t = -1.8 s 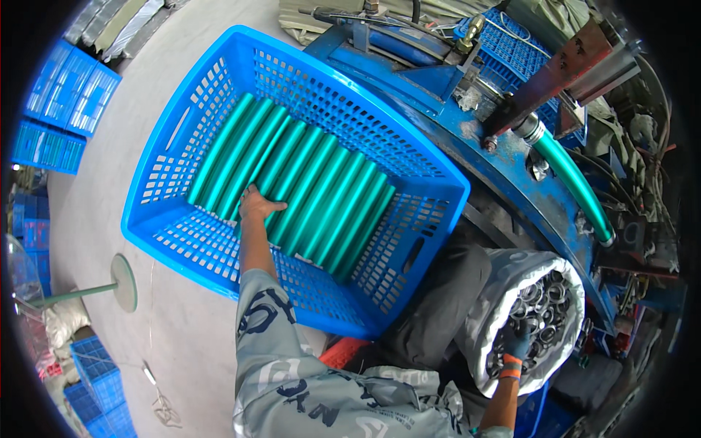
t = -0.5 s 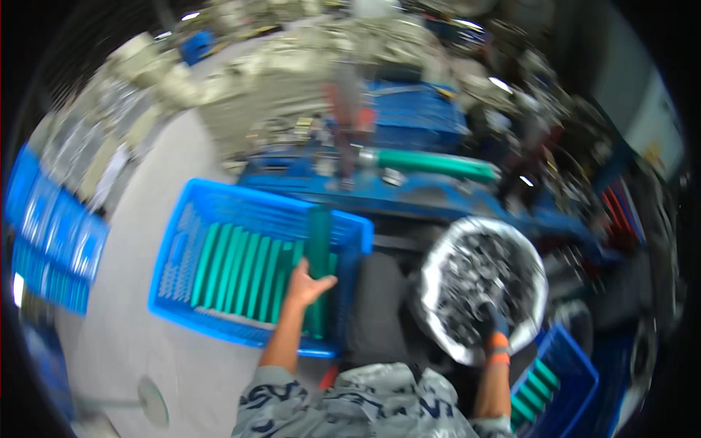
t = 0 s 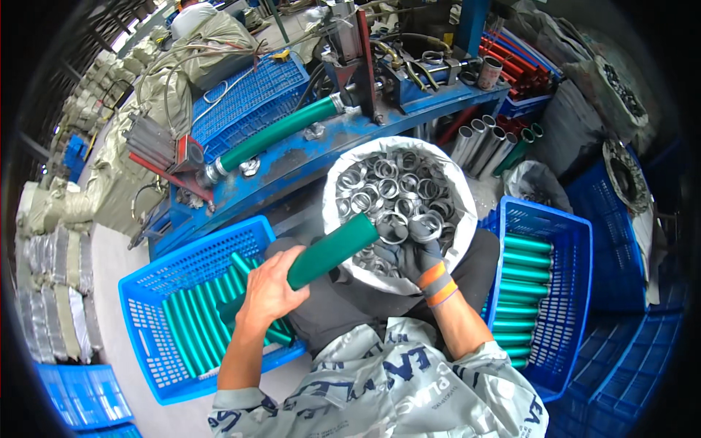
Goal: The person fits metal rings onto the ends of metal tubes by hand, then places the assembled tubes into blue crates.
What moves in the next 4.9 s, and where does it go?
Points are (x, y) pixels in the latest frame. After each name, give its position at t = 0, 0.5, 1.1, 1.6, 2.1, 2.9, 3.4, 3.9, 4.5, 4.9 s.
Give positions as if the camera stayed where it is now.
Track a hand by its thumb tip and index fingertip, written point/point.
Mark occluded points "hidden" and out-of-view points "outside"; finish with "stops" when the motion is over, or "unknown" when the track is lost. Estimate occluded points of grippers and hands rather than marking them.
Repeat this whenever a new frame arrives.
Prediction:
green metal tube: (310, 263) (302, 262) (305, 279) (300, 286) (298, 287) (257, 269) (295, 260) (287, 261) (260, 239) (241, 240)
silver metal ring: (392, 228) (398, 236) (385, 241) (374, 252) (370, 253) (156, 224) (196, 282) (189, 281) (199, 282) (188, 284)
silver metal ring: (425, 226) (433, 235) (414, 269) (409, 274) (406, 276) (403, 242) (391, 239) (384, 240) (317, 199) (290, 192)
left hand: (305, 285)/(303, 249) (302, 280)/(298, 246) (297, 297)/(300, 264) (294, 302)/(300, 272) (295, 302)/(301, 269) (265, 268)/(261, 251) (258, 264)/(272, 251) (260, 265)/(272, 253) (227, 257)/(247, 245) (227, 254)/(236, 244)
right hand: (418, 224)/(399, 228) (429, 230)/(388, 212) (386, 258)/(374, 233) (381, 281)/(374, 232) (373, 280)/(372, 229) (408, 234)/(395, 237) (402, 243)/(389, 227) (385, 249)/(382, 219) (341, 164)/(334, 158) (303, 117)/(296, 99)

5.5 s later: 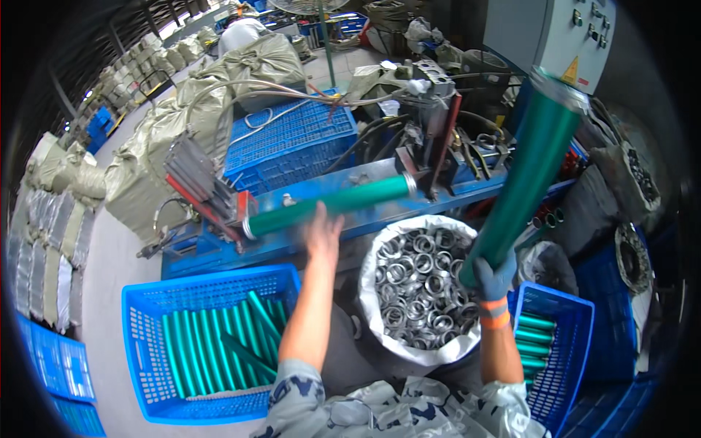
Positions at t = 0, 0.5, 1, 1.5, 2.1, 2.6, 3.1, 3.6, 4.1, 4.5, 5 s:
green metal tube: (329, 205) (318, 192) (317, 194) (327, 188) stops
green metal tube: (524, 186) (530, 257) (535, 269) (541, 399) (517, 373) (538, 351) hidden hidden hidden hidden hidden
green metal tube: (266, 319) (266, 319) (266, 319) (266, 319) (266, 319) (266, 319) (274, 333) (267, 333) (277, 327) (284, 324) (289, 327)
silver metal ring: (248, 228) (250, 214) (248, 217) hidden hidden hidden (260, 211) stops
silver metal ring: (411, 183) (385, 174) (384, 177) hidden hidden hidden (389, 174) stops
left hand: (317, 209)/(320, 205) (316, 186)/(318, 191) (321, 187)/(320, 196) (333, 213)/(337, 218) (289, 268)/(284, 267) (286, 341)/(281, 345) (289, 348)/(274, 352) (277, 329)/(261, 330) (284, 329)/(265, 326) (294, 330)/(278, 328) (297, 337)/(285, 326)
right hand: (476, 260)/(489, 230) (495, 318)/(504, 290) (511, 329)/(520, 310) (527, 396)/(525, 403) (500, 365)/(487, 375) (543, 335)/(546, 328) (405, 323)/(415, 297) (407, 267)/(422, 249) (410, 226)/(424, 226) (409, 256)/(426, 240) (418, 322)/(414, 305)

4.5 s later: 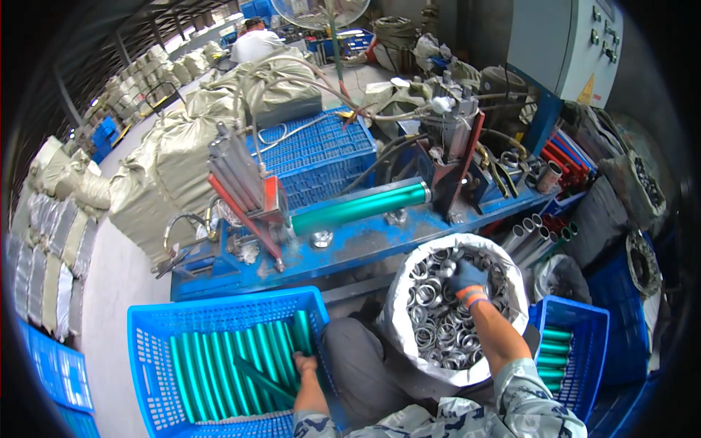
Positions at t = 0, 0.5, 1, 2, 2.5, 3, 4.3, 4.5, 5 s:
green metal tube: (305, 348) (318, 349) (360, 364) (389, 378) (380, 355) (361, 356) (364, 362) (359, 360) (355, 351)
silver metal ring: hidden hidden hidden (486, 355) (458, 320) (294, 383) (291, 394) (293, 392) (297, 377)
silver metal ring: hidden hidden hidden (500, 373) (489, 343) (489, 345) (476, 344) (477, 346) (472, 341)
silver metal ring: hidden hidden hidden (508, 374) (497, 351) (508, 366) (496, 366) (497, 365) hidden
left hand: (316, 354)/(298, 352) (326, 363)/(311, 351) (383, 384)/(365, 353) (410, 400)/(426, 367) (411, 384)/(410, 350) (352, 374)/(363, 358) (364, 379)/(368, 361) (354, 378)/(362, 360) (343, 368)/(354, 350)
right hand: (443, 278)/(458, 262) (453, 344)/(450, 326) (486, 339)/(473, 333) (492, 373)/(483, 334) (491, 337)/(477, 329) (503, 350)/(487, 337) (481, 356)/(476, 329) (486, 357)/(478, 326) (486, 358)/(483, 318)

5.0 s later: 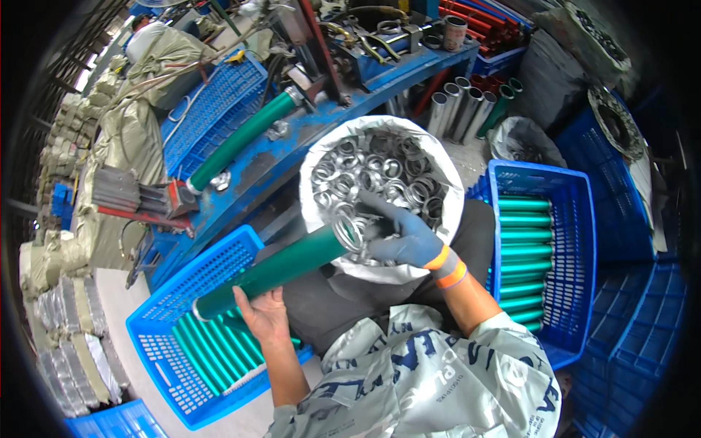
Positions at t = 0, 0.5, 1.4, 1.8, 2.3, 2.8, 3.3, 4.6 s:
green metal tube: (274, 270) (269, 273) (287, 278) (291, 280) (293, 277) (297, 276) (295, 274) (281, 272)
silver metal ring: (198, 310) (208, 316) (214, 304) (218, 304) (223, 302) (226, 301) (225, 301) (199, 308)
silver metal ring: (347, 232) (406, 208) (412, 234) (394, 237) (405, 229) (420, 248) (402, 241) (356, 232)
left hand: (234, 291)/(247, 271) (231, 295)/(242, 277) (239, 298)/(253, 277) (244, 297)/(255, 278) (247, 295)/(260, 278) (252, 294)/(263, 274) (249, 292)/(261, 275) (246, 291)/(253, 273)
right hand: (370, 252)/(361, 201) (430, 196)/(378, 196) (431, 202)/(383, 216) (414, 234)/(377, 220) (429, 209)/(383, 217) (431, 219)/(407, 239) (428, 229)/(393, 218) (361, 252)/(356, 209)

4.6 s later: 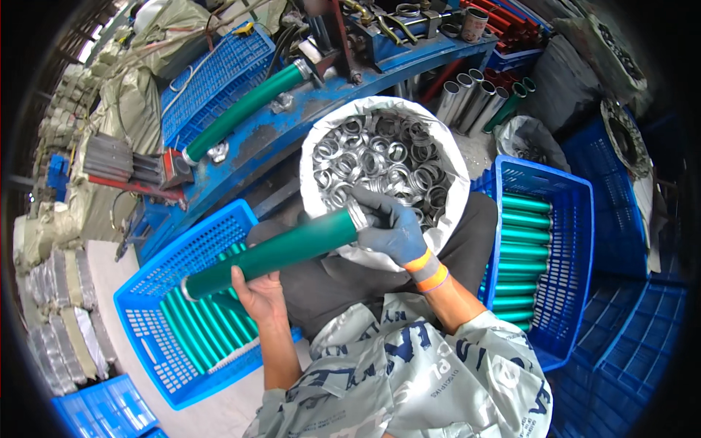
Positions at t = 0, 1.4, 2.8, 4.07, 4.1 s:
green metal tube: (274, 254) (277, 258) (289, 258) (283, 260) (283, 260)
silver metal ring: (186, 289) (185, 296) (201, 291) stops
silver metal ring: (357, 217) (373, 220) (393, 228) (385, 226) (381, 226)
left hand: (236, 272)/(245, 253) (251, 282)/(243, 254) (253, 281)/(253, 253) (246, 282)/(247, 255) (247, 280)/(247, 253)
right hand: (361, 239)/(359, 192) (369, 245)/(371, 197) (375, 259)/(409, 192) (379, 262)/(398, 184) (376, 259)/(396, 185)

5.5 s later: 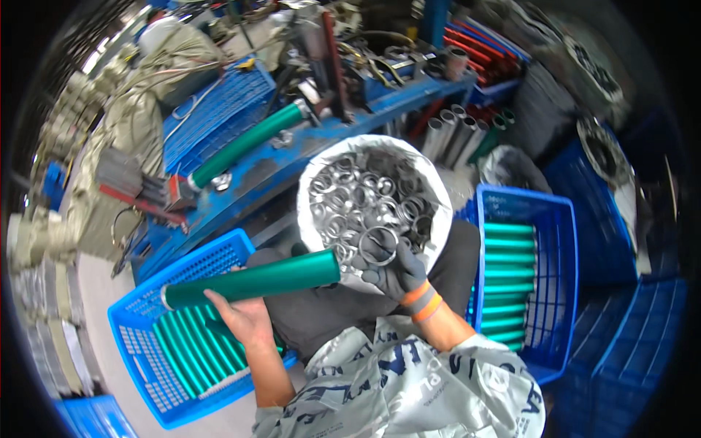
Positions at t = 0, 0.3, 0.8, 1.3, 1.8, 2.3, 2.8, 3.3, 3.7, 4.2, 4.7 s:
green metal tube: (252, 283) (283, 282) (279, 281) (285, 274) (302, 263) (329, 296) (312, 294) (308, 313) (306, 312) (329, 282) (326, 249)
silver metal ring: (165, 297) (203, 289) (185, 306) (205, 303) (239, 313) (369, 366) (362, 359) (344, 370) (344, 368) (351, 353) (345, 339)
silver metal ring: (378, 245) (383, 252) (369, 248) (366, 242) (364, 219) (292, 227) (266, 238) (275, 265) (271, 268) (308, 221) (345, 190)
left hand: (210, 293)/(226, 273) (236, 291)/(250, 273) (251, 291)/(255, 274) (250, 289)/(259, 271) (258, 291)/(273, 268) (256, 269)/(255, 224) (256, 272)/(251, 243) (294, 295)/(274, 204) (290, 292)/(273, 212) (320, 304)/(274, 215) (343, 291)/(307, 264)
right hand: (405, 241)/(371, 224) (413, 253)/(371, 225) (371, 263)/(366, 228) (364, 270)/(365, 217) (346, 272)/(343, 210) (343, 280)/(293, 269) (314, 289)/(282, 277) (317, 317)/(297, 296) (312, 316)/(295, 295) (338, 279)/(300, 259) (331, 264)/(318, 208)

